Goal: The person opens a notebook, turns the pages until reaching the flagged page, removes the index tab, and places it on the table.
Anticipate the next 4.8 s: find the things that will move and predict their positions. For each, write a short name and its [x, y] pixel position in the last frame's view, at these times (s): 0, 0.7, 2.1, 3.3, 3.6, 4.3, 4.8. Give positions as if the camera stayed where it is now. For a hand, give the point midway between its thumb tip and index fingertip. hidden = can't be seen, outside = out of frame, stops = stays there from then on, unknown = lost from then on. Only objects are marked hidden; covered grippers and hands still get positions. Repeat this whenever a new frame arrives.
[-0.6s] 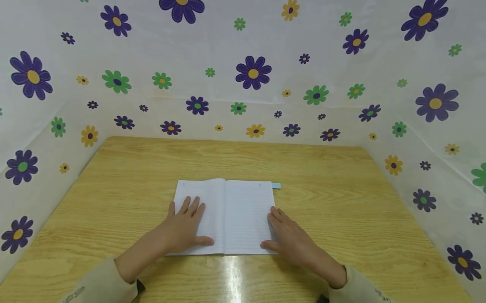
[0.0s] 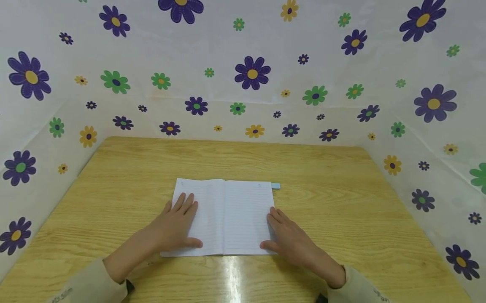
left hand: [204, 220] [219, 222] [189, 227] [189, 227] unknown
right hand: [266, 227] [266, 228] [270, 229] [275, 205] [272, 205] [271, 208] [255, 210]

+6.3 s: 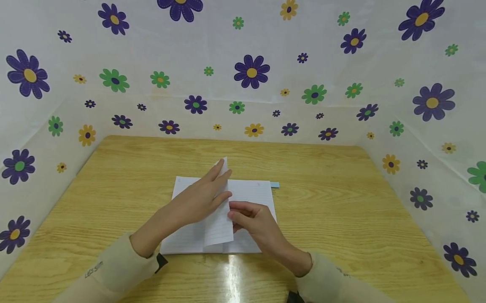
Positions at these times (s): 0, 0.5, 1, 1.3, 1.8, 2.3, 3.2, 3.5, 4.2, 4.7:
left hand: [233, 182] [227, 187] [205, 197] [197, 202] [193, 211] [200, 219] [186, 223] stops
right hand: [230, 207] [230, 209] [251, 216] [262, 218] [266, 224] [266, 227] [264, 228] [264, 229] [263, 221] [272, 210]

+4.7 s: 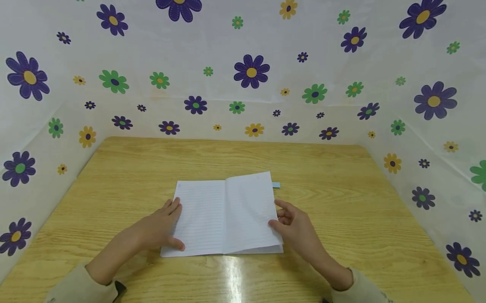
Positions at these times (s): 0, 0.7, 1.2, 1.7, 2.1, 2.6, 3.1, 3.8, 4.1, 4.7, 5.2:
left hand: [187, 224] [187, 224] [187, 224] [192, 206] [211, 189] [230, 184] [235, 185] [218, 191] [207, 198] [193, 210] [198, 219]
right hand: [272, 210] [265, 203] [251, 207] [245, 208] [242, 208] [236, 210] [233, 213] [249, 211] [258, 212] [266, 218] [267, 224]

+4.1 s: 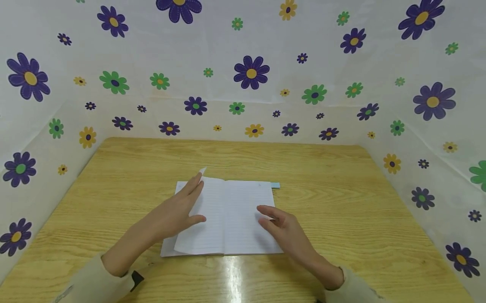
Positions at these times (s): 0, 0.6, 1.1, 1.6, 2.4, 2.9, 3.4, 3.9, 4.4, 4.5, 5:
left hand: [207, 198] [193, 210] [198, 220] [201, 226] [188, 226] unknown
right hand: [258, 212] [266, 219] [266, 225] [266, 227] [265, 229] [267, 232] [269, 221] [271, 214] [259, 216] [258, 214] [253, 213]

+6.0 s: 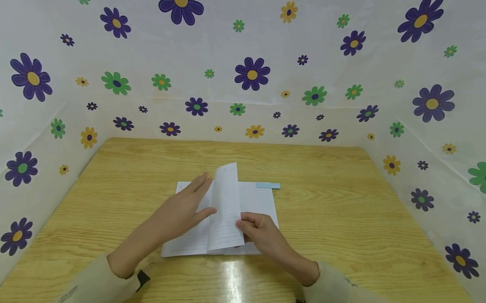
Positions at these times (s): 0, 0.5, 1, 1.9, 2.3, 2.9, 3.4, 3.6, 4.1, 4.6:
left hand: [215, 192] [231, 184] [236, 184] [212, 197] [204, 206] [206, 214] [210, 227] [202, 227] [185, 227] [184, 227]
right hand: [234, 221] [231, 222] [228, 222] [244, 216] [251, 220] [255, 229] [255, 229] [256, 230] [258, 230] [273, 222]

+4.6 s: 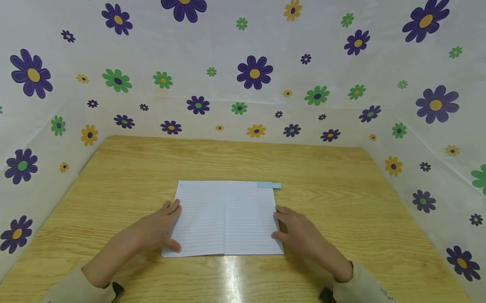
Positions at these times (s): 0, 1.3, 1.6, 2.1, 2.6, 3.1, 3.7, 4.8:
light blue index tab: [270, 185] [269, 185] [269, 185] [269, 185] [269, 185] [268, 184] [269, 182] [295, 175]
right hand: [274, 222] [277, 185] [274, 184] [273, 185] [273, 185] [274, 183] [274, 181] [300, 175]

